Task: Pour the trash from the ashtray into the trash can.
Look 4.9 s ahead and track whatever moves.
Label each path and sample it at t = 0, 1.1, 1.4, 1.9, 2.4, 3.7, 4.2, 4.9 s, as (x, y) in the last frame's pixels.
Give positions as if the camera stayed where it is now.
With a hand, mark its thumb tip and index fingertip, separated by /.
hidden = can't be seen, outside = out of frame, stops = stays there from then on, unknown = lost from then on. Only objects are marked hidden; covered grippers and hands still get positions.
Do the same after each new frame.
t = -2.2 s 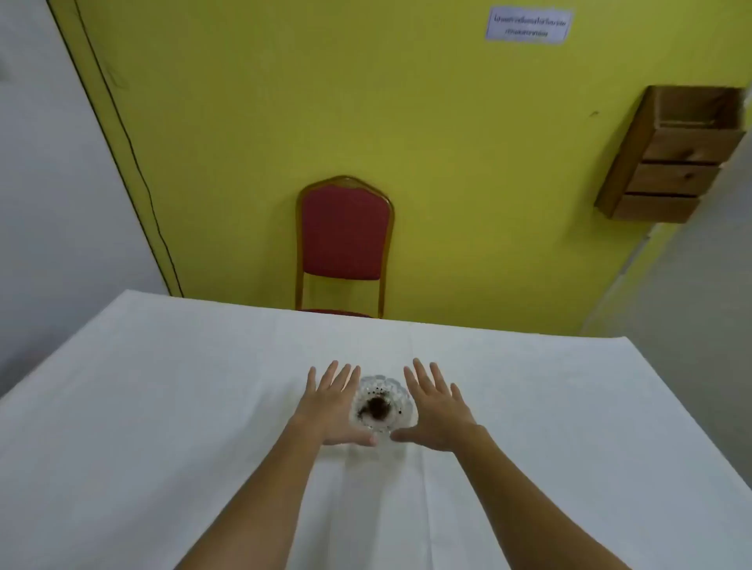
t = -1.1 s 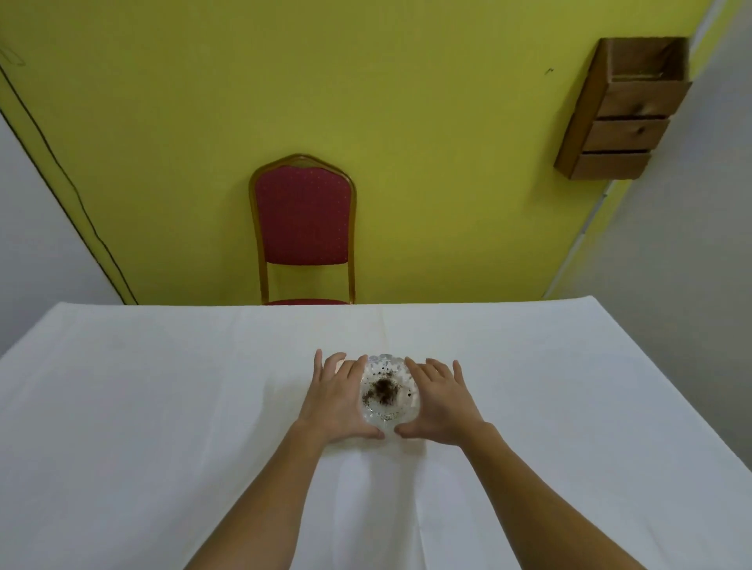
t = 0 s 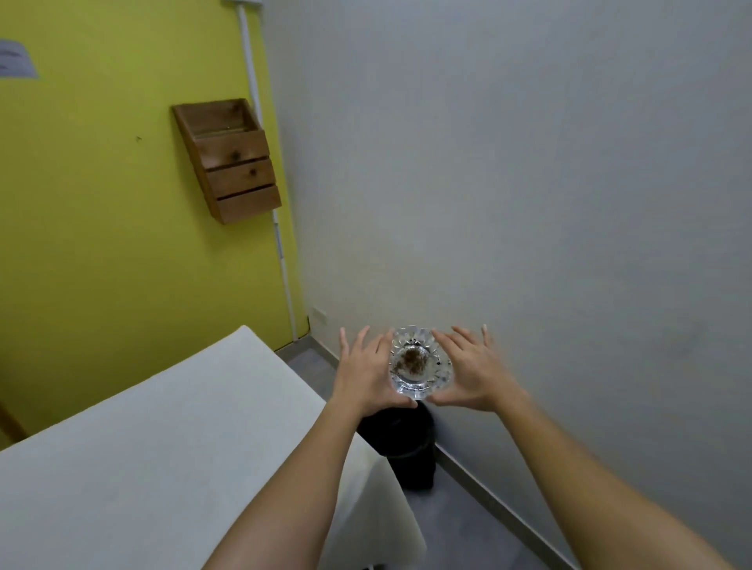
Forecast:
clear glass ashtray: (418, 363) (418, 350) (419, 378) (403, 408) (404, 414) (414, 431) stops
left hand: (419, 402)/(389, 324) (427, 368)/(394, 335) (433, 397)/(395, 376) (413, 422)/(382, 403) (384, 444)/(358, 435) stops
right hand: (425, 397)/(432, 326) (430, 361)/(427, 336) (425, 385)/(419, 366) (409, 412)/(402, 392) (411, 412)/(400, 396) (420, 427)/(406, 433) (423, 435)/(410, 441) (420, 433)/(406, 437)

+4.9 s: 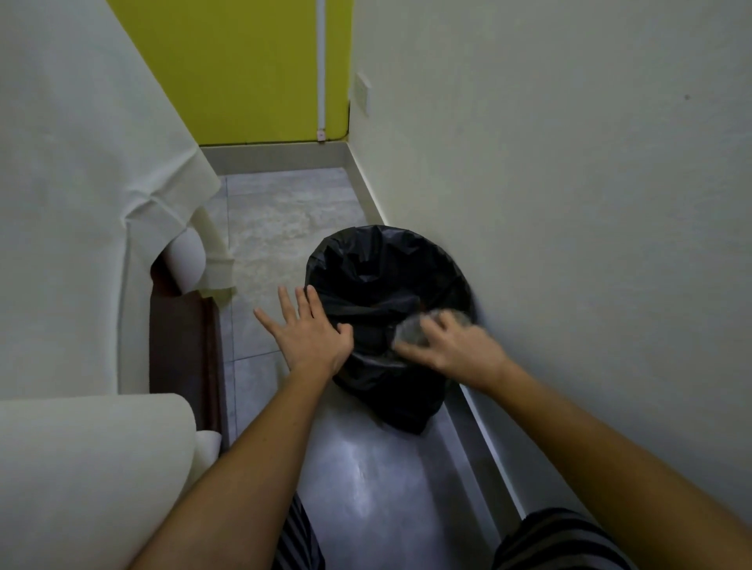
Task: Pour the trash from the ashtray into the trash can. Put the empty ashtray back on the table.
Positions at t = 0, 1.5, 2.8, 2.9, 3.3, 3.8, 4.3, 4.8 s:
clear glass ashtray: (427, 334) (430, 307) hidden hidden hidden hidden hidden hidden
right hand: (433, 344)/(400, 338) (433, 291)/(423, 263) unknown

